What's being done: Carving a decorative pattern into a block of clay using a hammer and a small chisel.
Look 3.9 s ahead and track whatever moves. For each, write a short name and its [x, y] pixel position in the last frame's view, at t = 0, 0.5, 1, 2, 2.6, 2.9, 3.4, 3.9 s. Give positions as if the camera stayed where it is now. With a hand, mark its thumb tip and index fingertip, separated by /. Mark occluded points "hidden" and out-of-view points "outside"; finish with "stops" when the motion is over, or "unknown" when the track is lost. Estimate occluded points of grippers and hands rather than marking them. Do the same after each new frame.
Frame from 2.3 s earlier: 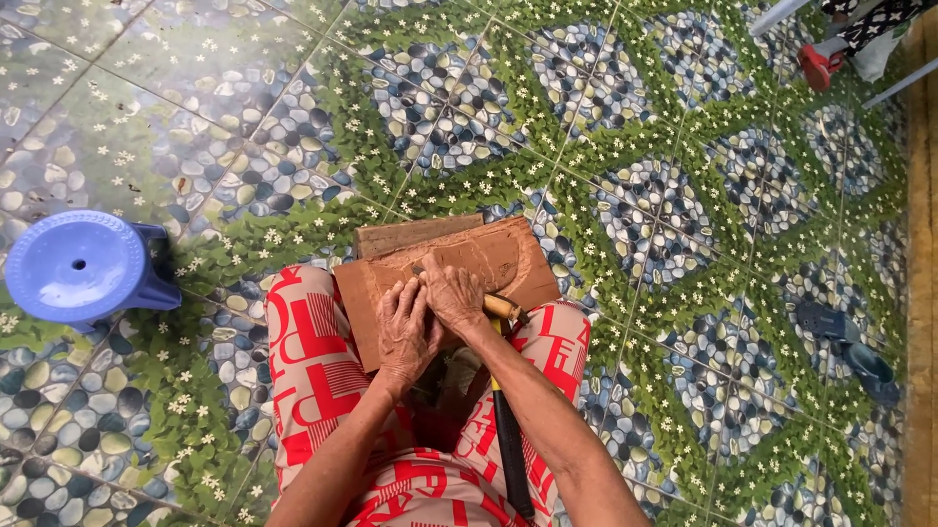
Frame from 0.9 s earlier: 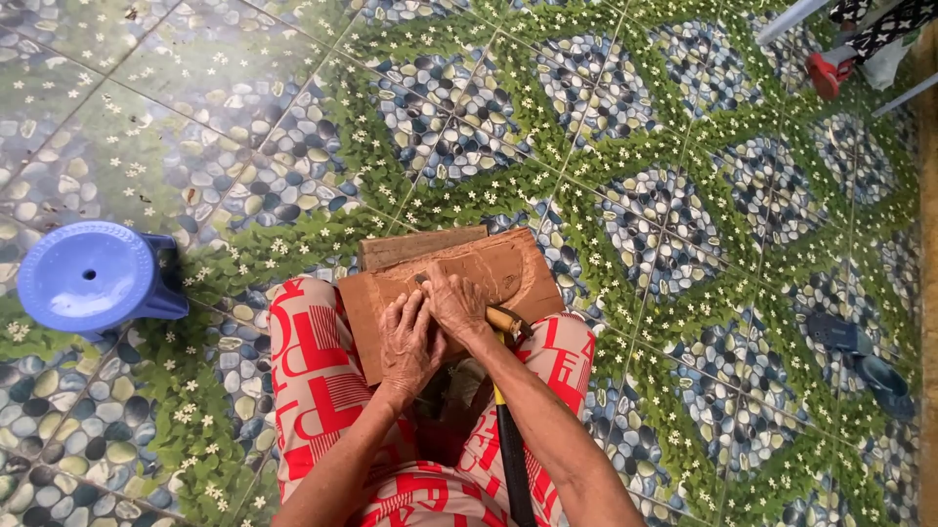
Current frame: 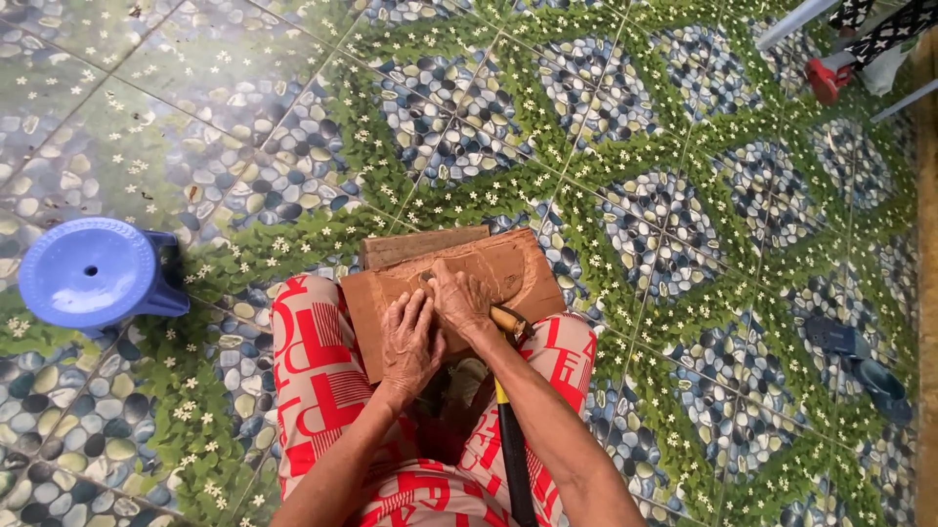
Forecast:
small chisel with wooden handle: [500, 316] [496, 319] [499, 315] [502, 313] [501, 313] [498, 313] [502, 321] [460, 274]
left hand: [438, 334]/[429, 302] [440, 348]/[434, 315] [439, 350]/[432, 316] [438, 349]/[432, 316] [438, 351]/[433, 317] [438, 351]/[432, 316] [438, 350]/[433, 314] [355, 236]/[311, 210]
right hand: [431, 278]/[439, 285] [431, 294]/[431, 283] [431, 285]/[434, 280] [434, 289]/[435, 285] [431, 285]/[437, 284] [426, 281]/[435, 284] [431, 290]/[435, 292] [464, 278]/[472, 291]

